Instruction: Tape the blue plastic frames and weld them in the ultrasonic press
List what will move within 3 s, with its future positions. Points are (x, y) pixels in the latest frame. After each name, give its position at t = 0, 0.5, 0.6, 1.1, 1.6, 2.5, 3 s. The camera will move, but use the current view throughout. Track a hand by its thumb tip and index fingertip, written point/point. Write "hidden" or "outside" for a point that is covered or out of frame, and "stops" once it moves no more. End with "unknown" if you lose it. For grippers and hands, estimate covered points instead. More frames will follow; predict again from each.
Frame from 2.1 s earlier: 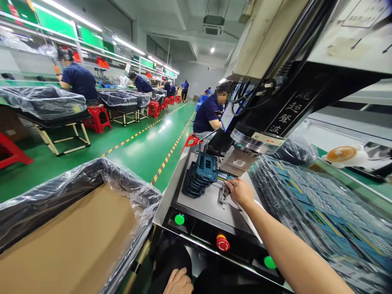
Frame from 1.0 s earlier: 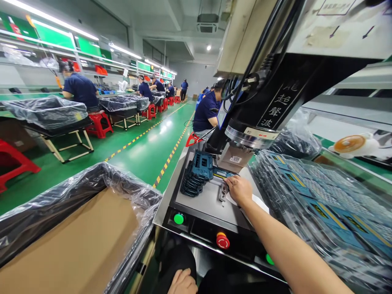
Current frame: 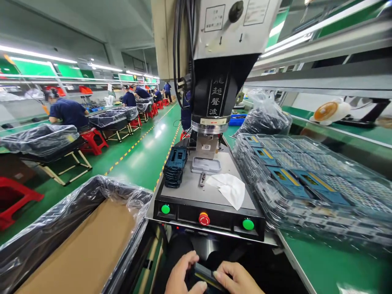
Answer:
blue plastic frame with yellow strip: (208, 276) (209, 290) (209, 292) (206, 289) outside (198, 278) (197, 278)
left hand: (200, 282)/(194, 256) (203, 273)/(199, 277) (203, 274)/(199, 279) (202, 277)/(185, 251) (200, 273)/(190, 253) (183, 251)/(182, 251) (180, 251)/(181, 251)
right hand: (214, 268)/(222, 285) (220, 283)/(216, 279) (219, 283)/(216, 280) (214, 276)/(214, 286) (213, 270)/(210, 280) outside/(205, 256) outside/(204, 256)

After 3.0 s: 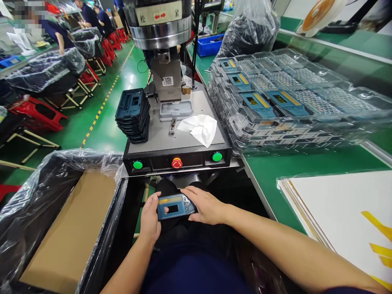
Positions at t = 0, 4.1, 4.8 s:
blue plastic frame with yellow strip: (175, 206) (258, 80) (258, 80)
yellow tape strip: hidden (300, 190) (206, 193)
left hand: (157, 194)/(160, 192) (169, 206)/(169, 201) (134, 201)/(135, 199)
right hand: (192, 220)/(180, 190) (307, 182)/(297, 176) (208, 186)/(214, 187)

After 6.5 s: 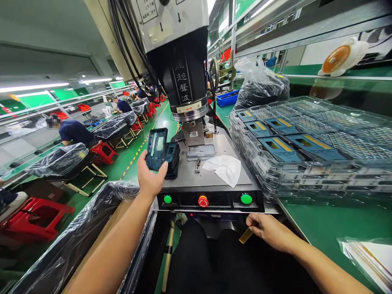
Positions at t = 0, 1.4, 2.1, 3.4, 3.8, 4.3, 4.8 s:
blue plastic frame: (156, 149) (201, 266) (207, 261) (206, 239) stops
yellow tape strip: (246, 235) (219, 246) (215, 231) (207, 248) (208, 247) (207, 250) (205, 249)
left hand: (165, 162)/(146, 150) (198, 253)/(195, 250) (196, 250)/(197, 252) (211, 259)/(200, 242) (212, 258)/(202, 243) (208, 251)/(202, 244) (205, 251)/(199, 244)
right hand: (253, 228)/(251, 229) (228, 239)/(226, 244) (226, 228)/(228, 228) (219, 245)/(221, 246) (220, 243)/(221, 243) (221, 246)/(217, 249) (225, 244)/(219, 230)

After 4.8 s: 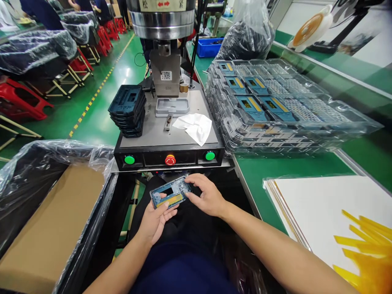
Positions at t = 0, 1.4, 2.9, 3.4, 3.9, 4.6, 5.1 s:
blue plastic frame: (171, 193) (173, 193) (171, 103) (167, 104) (176, 100) stops
yellow tape strip: (170, 201) (174, 199) (171, 107) (166, 108) (170, 108) (170, 108) hidden
left hand: (170, 201)/(164, 196) (161, 197)/(165, 193) unknown
right hand: (189, 193)/(185, 182) (187, 201)/(180, 179) (175, 109)/(177, 101) (172, 106)/(176, 104) (188, 151)/(189, 156) (209, 153)/(214, 165) (206, 155)/(208, 165)

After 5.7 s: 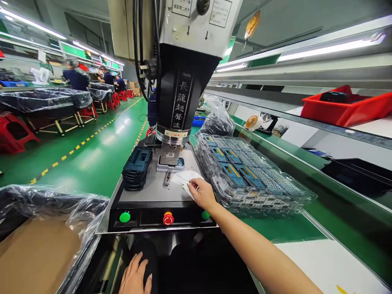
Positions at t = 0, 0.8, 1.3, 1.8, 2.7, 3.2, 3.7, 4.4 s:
blue plastic frame: (179, 162) (167, 160) (166, 160) (167, 160) (167, 227) (174, 278) (169, 283) (168, 288)
yellow tape strip: hidden (166, 163) (165, 163) (166, 163) (166, 233) (171, 271) (167, 274) (164, 277)
right hand: (189, 185)/(189, 184) (171, 164)/(174, 163) (170, 164)/(172, 167) (170, 164)/(171, 166) (177, 235)/(176, 236) (179, 271)/(175, 266) (174, 266)/(170, 274) (174, 266)/(168, 275)

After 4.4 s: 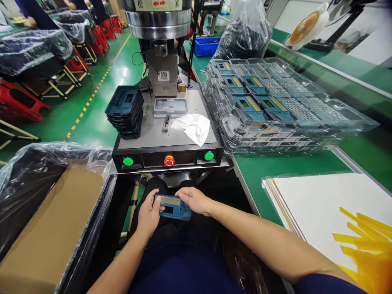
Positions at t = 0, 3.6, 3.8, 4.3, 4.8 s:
blue plastic frame: (173, 207) (309, 104) stops
yellow tape strip: (170, 201) (320, 99) stops
yellow tape strip: hidden hidden (228, 186) (192, 199) (194, 193)
left hand: (159, 196)/(158, 190) (162, 201)/(158, 196) (161, 200)/(157, 197) (117, 145)/(100, 134) (135, 108)/(107, 101)
right hand: (179, 194)/(175, 200) (304, 175)/(290, 172) (227, 175)/(221, 177) (194, 193)/(190, 196) (195, 188)/(192, 191)

